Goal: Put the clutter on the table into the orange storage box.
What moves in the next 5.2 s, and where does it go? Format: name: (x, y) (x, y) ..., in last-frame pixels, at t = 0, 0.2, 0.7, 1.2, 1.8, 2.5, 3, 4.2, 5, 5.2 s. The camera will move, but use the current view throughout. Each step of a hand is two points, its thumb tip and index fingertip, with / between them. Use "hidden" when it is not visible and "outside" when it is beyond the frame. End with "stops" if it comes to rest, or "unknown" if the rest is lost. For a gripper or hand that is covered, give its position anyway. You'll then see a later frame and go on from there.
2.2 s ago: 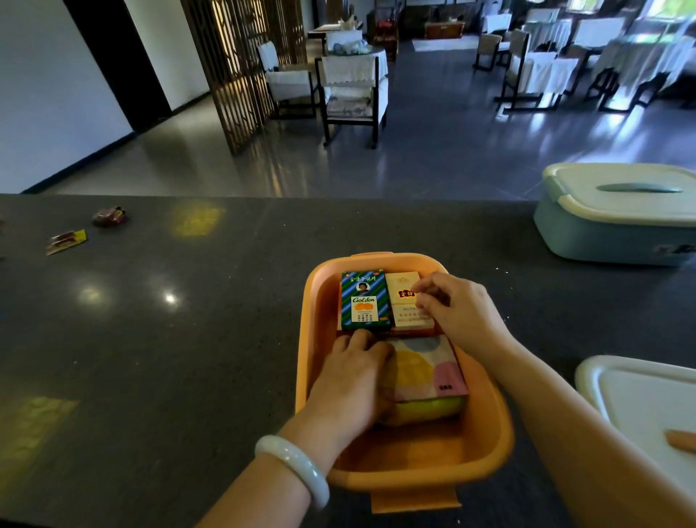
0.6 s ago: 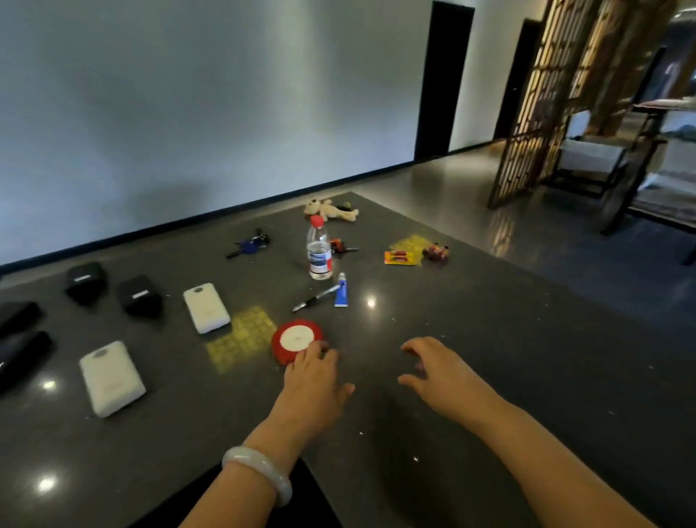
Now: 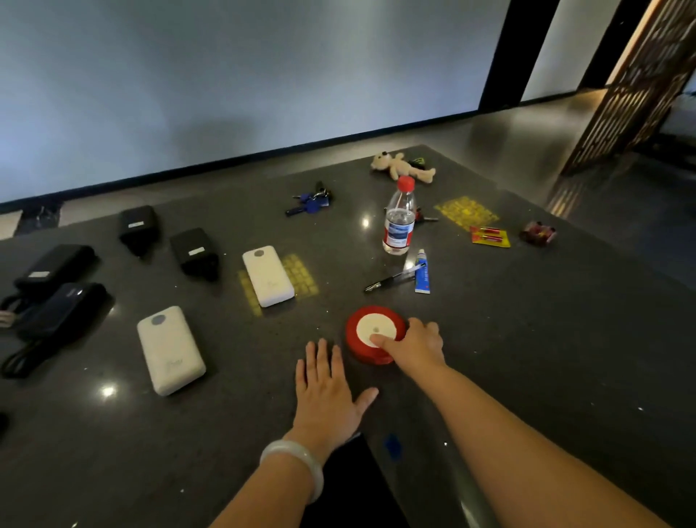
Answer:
round red tin with white center: (375, 333) (374, 334) (486, 378) outside hidden hidden hidden hidden hidden hidden
left hand: (375, 382)/(332, 340) (374, 382)/(332, 342) (377, 384)/(343, 344) outside unknown
right hand: (373, 337)/(410, 317) (370, 342)/(400, 315) (485, 373)/(500, 352) outside unknown

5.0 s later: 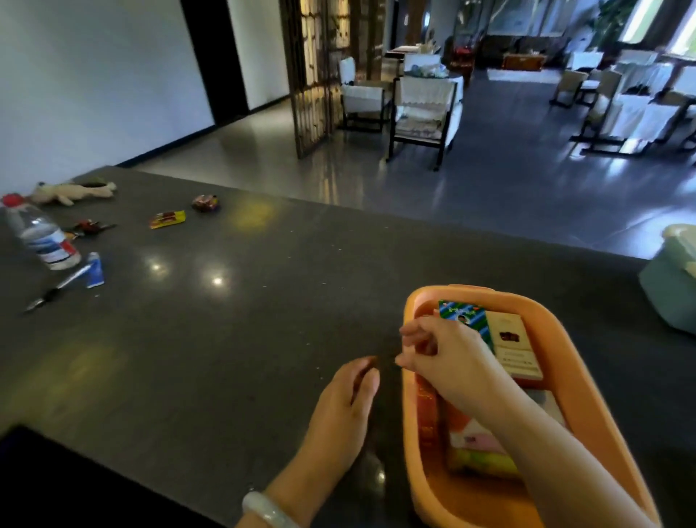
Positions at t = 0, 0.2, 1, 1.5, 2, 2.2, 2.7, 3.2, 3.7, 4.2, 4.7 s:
black pen: (59, 287) (59, 287) (59, 287) (59, 287) (98, 310) (104, 317) (123, 318) (232, 286) (416, 298) (433, 304) (434, 305)
small blue tube: (95, 271) (95, 271) (95, 271) (88, 270) (130, 277) (140, 286) (193, 307) (286, 271) (512, 308) (480, 316) (484, 309)
left hand: (380, 365)/(380, 357) (284, 371)/(288, 359) (56, 323)/(32, 315) (57, 315)/(27, 309) (57, 318)/(24, 307) (91, 326)/(85, 305) (110, 327)/(115, 319) (218, 304)/(222, 300) (398, 313)/(402, 304) (421, 314)/(424, 306) (421, 315)/(424, 305)
right hand: (395, 351)/(396, 322) (303, 339)/(302, 315) (56, 311)/(71, 288) (67, 292)/(62, 266) (115, 299)/(109, 282) (127, 310)/(120, 291) (189, 322)/(196, 297) (289, 282)/(288, 269) (524, 314)/(512, 309) (493, 319)/(493, 306) (488, 313)/(486, 302)

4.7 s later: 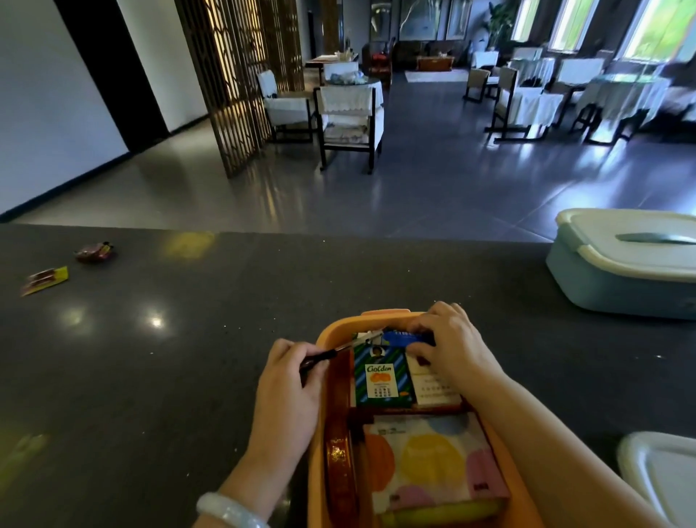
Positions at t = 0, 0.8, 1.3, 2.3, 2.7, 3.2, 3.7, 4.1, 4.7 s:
black pen: (340, 348) (382, 348) (391, 351) (386, 348) hidden hidden hidden hidden hidden
pack of two large red batteries: (95, 254) (95, 254) (95, 254) (95, 254) (95, 254) (95, 254) (95, 254) (91, 254) (99, 300)
left hand: (329, 362)/(330, 349) (356, 348)/(350, 316) (324, 345)/(321, 327) (315, 346)/(319, 334) (201, 368)/(206, 355) (31, 360)/(27, 349) (36, 331)/(26, 316) (34, 326)/(25, 312) (32, 312)/(23, 305)
right hand: (404, 340)/(402, 327) (409, 350)/(400, 345) (411, 345)/(410, 343) (402, 338)/(404, 336) (250, 328)/(246, 315) (88, 351)/(98, 333) (72, 300)/(89, 272) (77, 269)/(93, 233) (74, 309)/(106, 281)

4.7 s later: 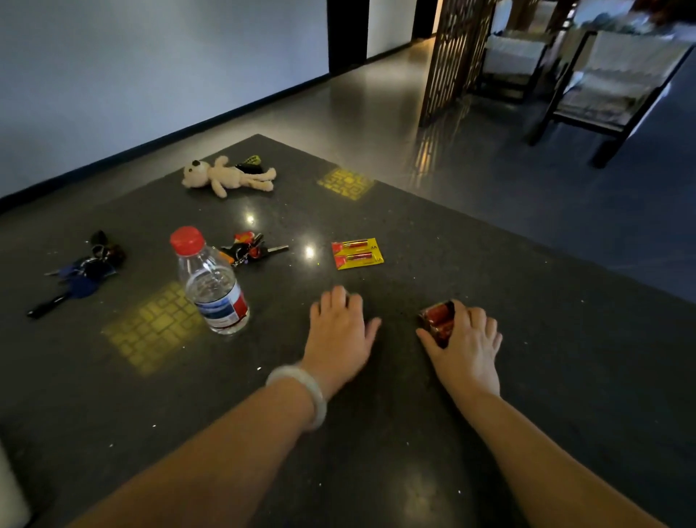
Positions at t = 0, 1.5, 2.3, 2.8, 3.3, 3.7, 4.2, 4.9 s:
yellow card of small batteries: (357, 254) outside hidden hidden hidden hidden hidden hidden
pack of two large red batteries: (439, 321) outside hidden hidden hidden hidden hidden hidden
left hand: (380, 319)/(362, 298) outside/(538, 520) unknown
right hand: (420, 330)/(455, 299) outside unknown

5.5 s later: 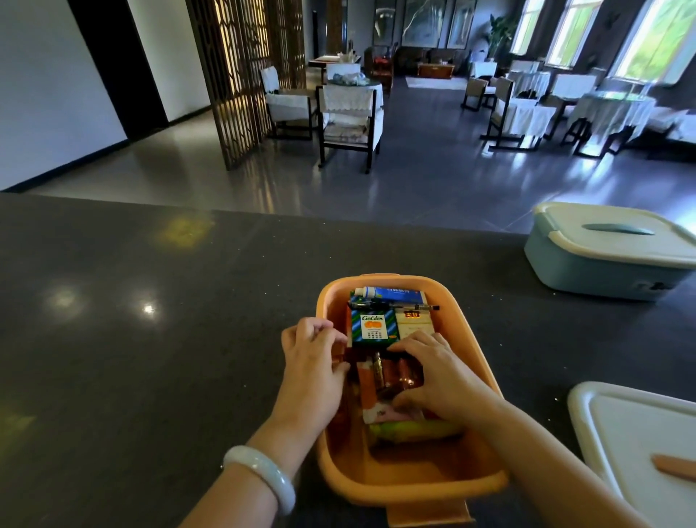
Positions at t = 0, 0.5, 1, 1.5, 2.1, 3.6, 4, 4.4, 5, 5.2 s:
water bottle with red cap: outside outside outside outside outside outside outside outside (124, 252) (235, 273)
left hand: (348, 358)/(352, 333) (349, 357)/(351, 333) (349, 359)/(351, 335) (349, 357)/(351, 334) (244, 349)/(238, 326) outside outside outside (103, 228)/(123, 191) (212, 247)/(228, 211)
right hand: (388, 393)/(383, 336) (387, 390)/(388, 335) (387, 389)/(389, 336) (383, 387)/(388, 334) (268, 330)/(266, 297) outside outside outside (157, 290)/(169, 256) (256, 310)/(264, 267)

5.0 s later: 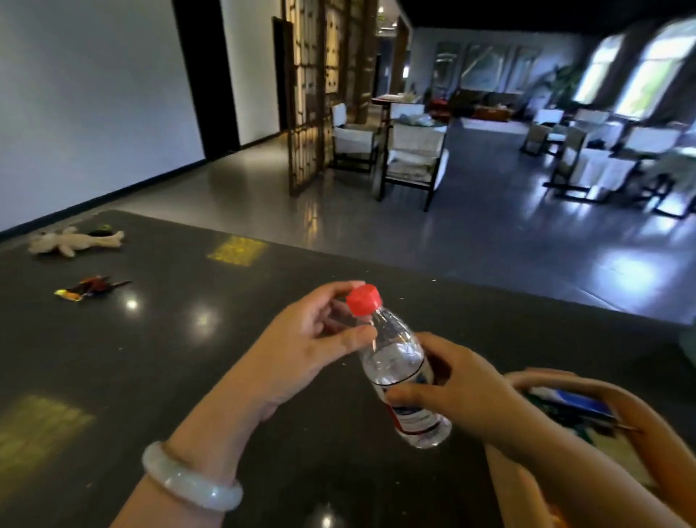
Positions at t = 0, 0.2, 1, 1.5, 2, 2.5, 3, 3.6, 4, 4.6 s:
water bottle with red cap: (398, 369) (578, 429) outside outside outside outside outside outside outside hidden
left hand: (376, 337)/(371, 285) (513, 384)/(501, 327) outside outside outside outside outside outside outside (334, 510)/(327, 477)
right hand: (383, 393)/(389, 351) (508, 443)/(506, 384) outside outside outside outside outside outside outside (383, 491)/(364, 464)

